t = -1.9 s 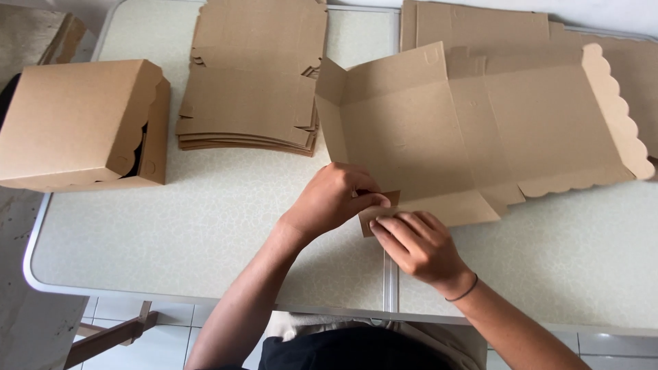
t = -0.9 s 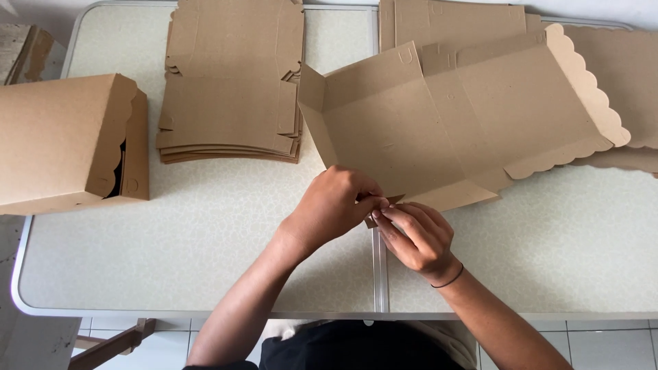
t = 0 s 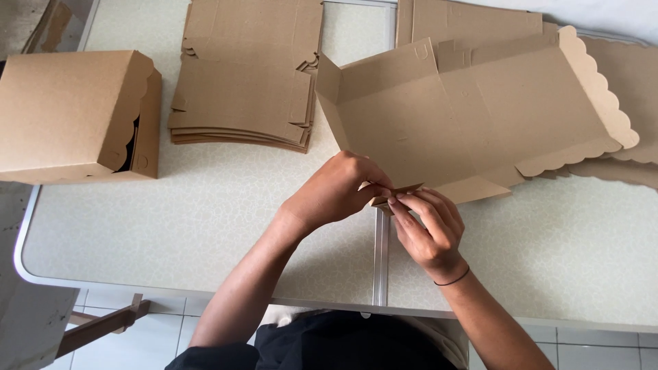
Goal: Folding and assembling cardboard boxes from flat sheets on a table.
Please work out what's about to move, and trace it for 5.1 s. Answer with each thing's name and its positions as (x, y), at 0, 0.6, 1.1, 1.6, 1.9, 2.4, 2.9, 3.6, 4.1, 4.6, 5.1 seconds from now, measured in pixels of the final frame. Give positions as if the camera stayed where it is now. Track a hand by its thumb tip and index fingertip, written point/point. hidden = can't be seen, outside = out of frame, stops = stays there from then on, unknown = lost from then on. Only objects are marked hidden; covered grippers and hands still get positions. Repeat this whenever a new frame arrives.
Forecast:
left hand: (385, 192)/(390, 192) (389, 190)/(384, 200) (386, 187)/(388, 196) (382, 193)/(392, 198) (382, 198)/(389, 202) (395, 196)/(383, 201) (380, 183)/(386, 198) (379, 214)/(376, 216) (378, 216)/(368, 212) (368, 215)/(369, 205) (376, 236)/(374, 225)
right hand: (397, 197)/(389, 201) (400, 197)/(394, 200) (402, 194)/(395, 195) (397, 202)/(396, 201) (395, 201)/(398, 197) (402, 192)/(405, 197) (401, 197)/(401, 201) (394, 219)/(389, 218) (387, 225)/(384, 218) (386, 215)/(381, 221) (395, 214)/(394, 227)

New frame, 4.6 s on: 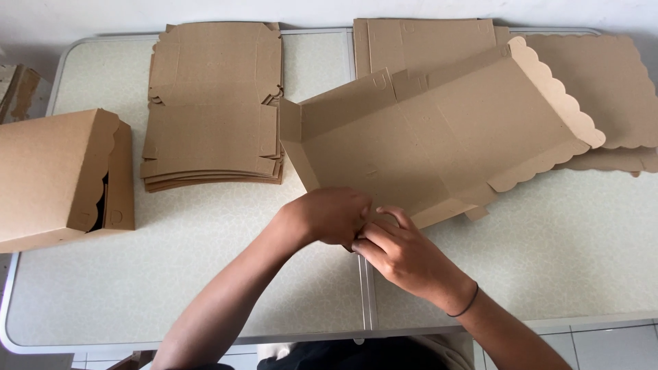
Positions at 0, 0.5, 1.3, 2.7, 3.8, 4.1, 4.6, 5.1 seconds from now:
left hand: (348, 241)/(346, 230) (357, 262)/(352, 251) (287, 198)/(287, 178) (397, 245)/(398, 251) (404, 248)/(411, 256) (405, 255)/(406, 257) (408, 252)/(409, 256) (407, 253)/(410, 261)
right hand: (362, 240)/(357, 247) (371, 238)/(371, 252) (502, 278)/(479, 281) (413, 259)/(416, 273) (425, 248)/(444, 285) (422, 252)/(434, 280) (426, 251)/(435, 277) (426, 253)/(445, 282)

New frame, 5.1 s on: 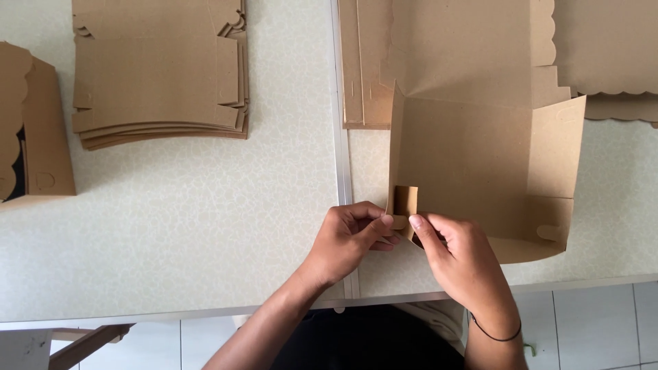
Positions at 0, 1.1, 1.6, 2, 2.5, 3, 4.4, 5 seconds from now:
left hand: (392, 219)/(396, 228) (399, 214)/(396, 226) (395, 211)/(393, 224) (399, 214)/(392, 230) (399, 215)/(387, 232) (403, 217)/(398, 237) (392, 223)/(383, 233) (392, 222)/(389, 231)
right hand: (414, 218)/(434, 251) (414, 213)/(436, 245) (405, 213)/(434, 245) (418, 223)/(413, 217) (412, 223)/(408, 228) (415, 226)/(419, 240) (407, 227)/(412, 244) (405, 230)/(423, 247)

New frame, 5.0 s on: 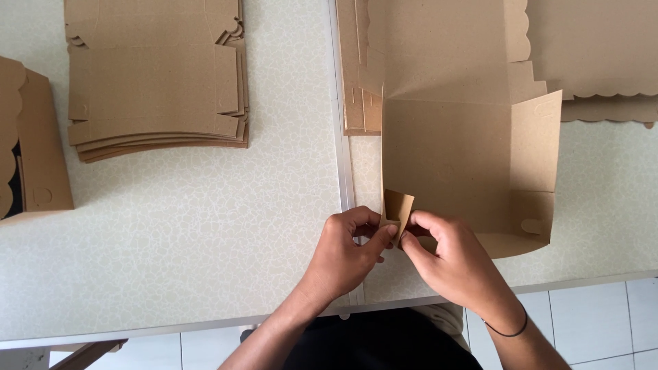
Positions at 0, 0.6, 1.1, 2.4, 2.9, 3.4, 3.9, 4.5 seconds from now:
left hand: (394, 228)/(391, 237) (391, 236)/(395, 245) (388, 236)/(393, 237) (387, 237)/(379, 211) (371, 240)/(364, 206) (365, 232)/(398, 204) (382, 235)/(389, 235) (386, 239)/(391, 251)
right hand: (407, 236)/(426, 252) (407, 229)/(416, 249) (398, 231)/(391, 241) (394, 232)/(391, 246) (397, 233)/(393, 222) (394, 230)/(394, 239) (399, 231)/(402, 243) (401, 228)/(403, 244)

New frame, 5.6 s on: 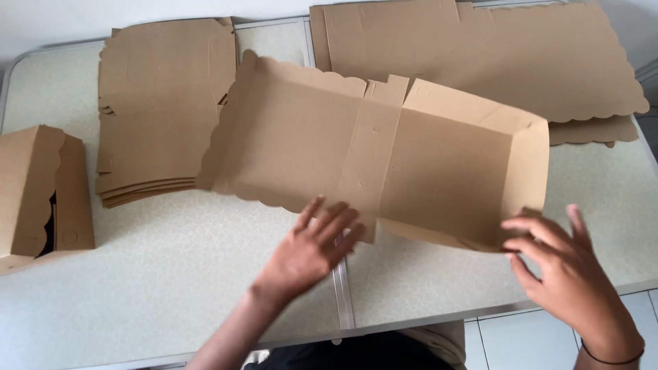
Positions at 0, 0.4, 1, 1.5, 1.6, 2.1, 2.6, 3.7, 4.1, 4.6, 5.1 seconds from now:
left hand: (360, 252)/(368, 230) (355, 214)/(367, 221) (362, 208)/(368, 220) (342, 209)/(344, 218) (345, 202)/(349, 215) (421, 225)/(428, 242) (432, 231)/(436, 223) (480, 237)/(391, 127) (419, 243)/(378, 166) (471, 19)/outside (372, 73)/(386, 95)
right hand: (510, 263)/(504, 255) (413, 225)/(404, 225) (419, 221)/(420, 222) (418, 221)/(411, 223) (418, 222)/(409, 225) (438, 221)/(444, 245) (434, 231)/(445, 242) (432, 235)/(432, 249) (419, 221)/(410, 227) stops

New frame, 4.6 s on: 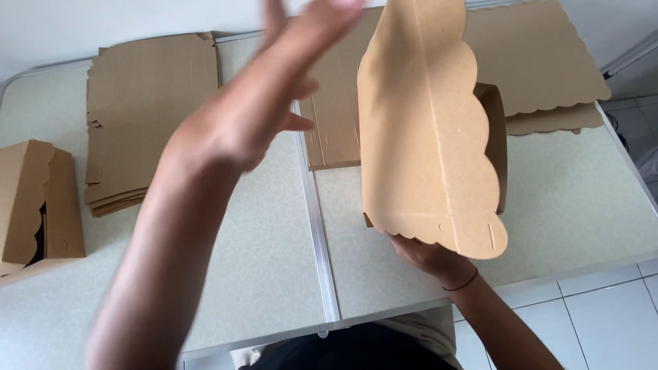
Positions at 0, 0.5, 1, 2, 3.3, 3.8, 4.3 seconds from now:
left hand: (342, 20)/outside (323, 76)/(343, 96) (263, 118)/(277, 114) (382, 184)/(334, 135) (363, 217)/(323, 157) (365, 192)/(287, 128) (365, 213)/(283, 156)
right hand: (389, 219)/(381, 221) (389, 218)/(383, 220) (397, 206)/(392, 214) (408, 230)/(400, 200) (383, 159)/(349, 95) (364, 183)/(302, 133) (306, 246)/(228, 171)

